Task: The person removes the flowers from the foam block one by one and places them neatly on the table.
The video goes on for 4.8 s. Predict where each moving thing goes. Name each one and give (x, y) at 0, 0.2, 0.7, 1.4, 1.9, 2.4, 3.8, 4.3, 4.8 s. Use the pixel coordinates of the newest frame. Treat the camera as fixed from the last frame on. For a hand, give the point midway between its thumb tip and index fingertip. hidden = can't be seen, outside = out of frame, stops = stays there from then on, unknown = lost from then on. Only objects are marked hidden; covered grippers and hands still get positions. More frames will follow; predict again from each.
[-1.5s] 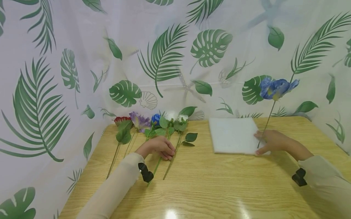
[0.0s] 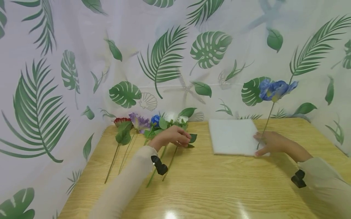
blue iris flower: (274, 101) (274, 101) (274, 101) (274, 101) (274, 101) (271, 103) (270, 96) (267, 96) (258, 94)
left hand: (194, 137) (207, 131) (236, 128) (254, 128) (263, 125) (263, 127) (264, 125) (259, 124) (250, 122)

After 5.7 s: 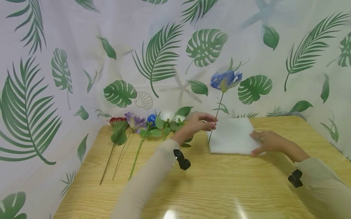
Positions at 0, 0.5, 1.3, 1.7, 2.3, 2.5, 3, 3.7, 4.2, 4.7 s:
blue iris flower: (223, 93) (209, 98) (195, 105) (194, 111) (195, 118) (195, 121) (194, 124) (191, 124) (192, 125) (194, 126)
left hand: (218, 121) (204, 125) (194, 130) (195, 134) (195, 139) (195, 141) (195, 143) stops

